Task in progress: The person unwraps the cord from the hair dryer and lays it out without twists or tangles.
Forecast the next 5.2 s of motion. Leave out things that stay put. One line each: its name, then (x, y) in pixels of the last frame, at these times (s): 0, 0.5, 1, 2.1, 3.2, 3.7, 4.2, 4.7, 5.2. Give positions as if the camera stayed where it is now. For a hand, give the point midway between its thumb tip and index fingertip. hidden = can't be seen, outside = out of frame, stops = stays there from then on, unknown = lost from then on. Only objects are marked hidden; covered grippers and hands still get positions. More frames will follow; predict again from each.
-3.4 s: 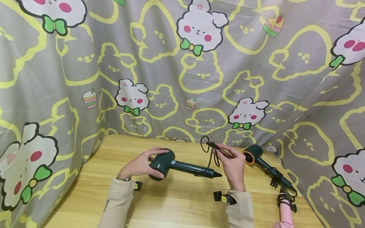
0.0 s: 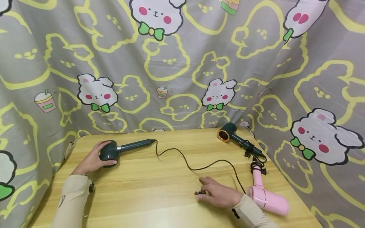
plain dark green hair dryer: (118, 149) (119, 149) (118, 144) stops
pink hair dryer: (261, 192) (261, 192) (261, 192) (261, 192) (265, 199) (257, 207) (252, 208) (243, 197) (209, 169)
left hand: (112, 152) (112, 152) (111, 146) (147, 134) (264, 217) (256, 211) (249, 204) (234, 188) (202, 157)
right hand: (201, 199) (215, 176) unknown

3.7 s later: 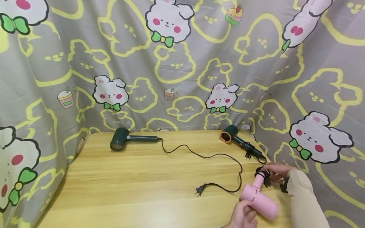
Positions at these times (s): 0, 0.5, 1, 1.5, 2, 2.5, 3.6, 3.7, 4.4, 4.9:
pink hair dryer: (255, 193) (249, 193) (242, 181) (213, 153) (184, 140) (165, 136) (158, 140) (157, 140) (152, 140) (150, 139)
left hand: (255, 205) (248, 197) (235, 182) (206, 153) (175, 138) (155, 137) (157, 146) (157, 148) (155, 152) (154, 151)
right hand: (265, 173) (273, 180) (278, 173) (251, 149) (217, 136) (197, 134) (186, 139) (186, 139) (186, 135) (180, 135)

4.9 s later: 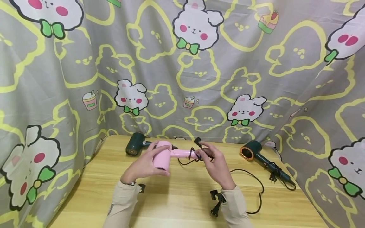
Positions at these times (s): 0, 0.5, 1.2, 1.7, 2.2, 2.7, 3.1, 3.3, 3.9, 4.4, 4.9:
pink hair dryer: (169, 154) (168, 153) (166, 154) (161, 150) (159, 150) (159, 150) (159, 150) stops
left hand: (170, 162) (169, 161) (167, 161) (162, 158) stops
right hand: (199, 148) (210, 143) (214, 146) (231, 148) (255, 145) (241, 152) (234, 158) stops

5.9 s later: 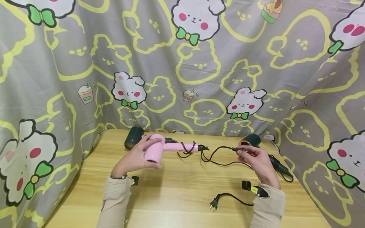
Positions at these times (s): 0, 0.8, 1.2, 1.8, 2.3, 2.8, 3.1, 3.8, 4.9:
right hand: (239, 151) (240, 143) (241, 139) (240, 138) (237, 142) (234, 149) (232, 156) (226, 165) (212, 163)

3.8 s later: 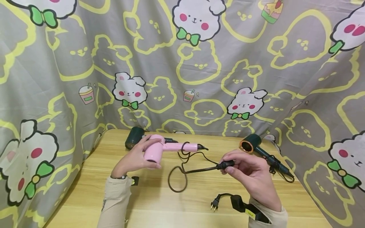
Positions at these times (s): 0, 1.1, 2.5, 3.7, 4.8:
right hand: (226, 165) (213, 163) (212, 161) (210, 160) (209, 157)

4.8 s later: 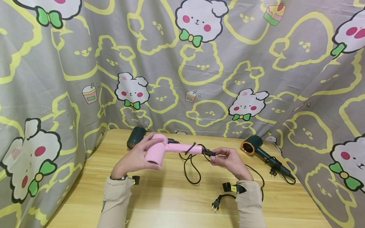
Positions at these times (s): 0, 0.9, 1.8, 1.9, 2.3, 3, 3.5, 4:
pink hair dryer: (164, 148) (167, 151) (171, 155) (171, 155) (172, 157) (173, 157) (173, 156) (170, 154)
left hand: (163, 156) (166, 159) (170, 164) (170, 164) (172, 165) (173, 164) (172, 163) (169, 160)
right hand: (211, 157) (214, 152) (215, 148) (216, 147) (214, 146) (206, 150) (206, 155) (207, 159)

